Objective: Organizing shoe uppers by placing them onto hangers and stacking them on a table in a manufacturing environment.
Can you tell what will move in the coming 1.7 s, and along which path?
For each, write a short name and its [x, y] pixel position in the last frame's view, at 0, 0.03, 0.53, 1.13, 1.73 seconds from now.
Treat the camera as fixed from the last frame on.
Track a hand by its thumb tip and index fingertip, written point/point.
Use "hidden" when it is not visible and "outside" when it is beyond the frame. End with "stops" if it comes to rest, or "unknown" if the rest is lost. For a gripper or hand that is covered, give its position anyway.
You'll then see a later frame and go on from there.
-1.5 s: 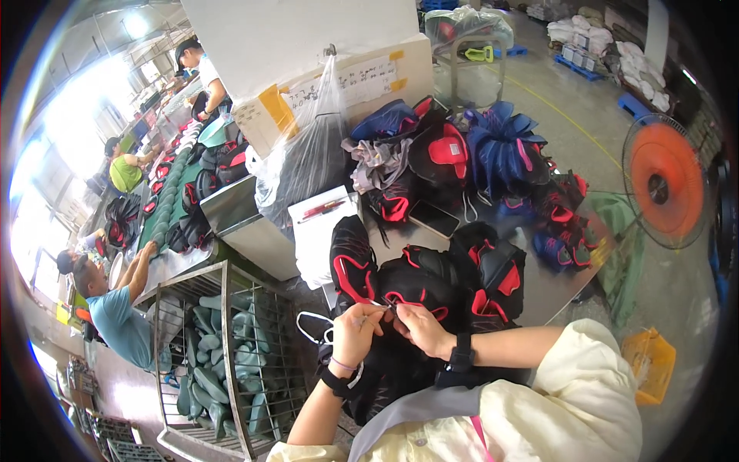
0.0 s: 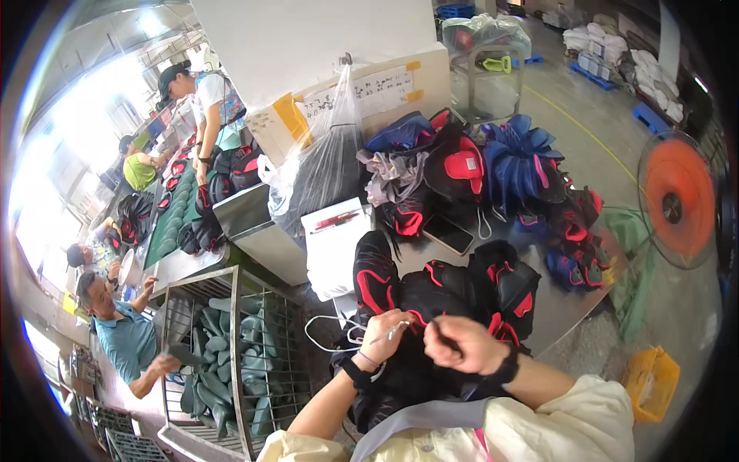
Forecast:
black and red shoe upper: [435, 295] [432, 293] [420, 311] [400, 289] [412, 310]
white cord hanger: [341, 334] [338, 334] [335, 352] [373, 359] [382, 374]
left hand: [405, 325]/[410, 320] [403, 323]/[407, 320] [398, 325]/[399, 319] [443, 319]/[445, 324] [460, 346]/[456, 347]
right hand: [447, 318]/[439, 338] [456, 312]/[446, 333] [523, 267]/[516, 258] [454, 316]/[442, 314] [459, 345]/[459, 341]

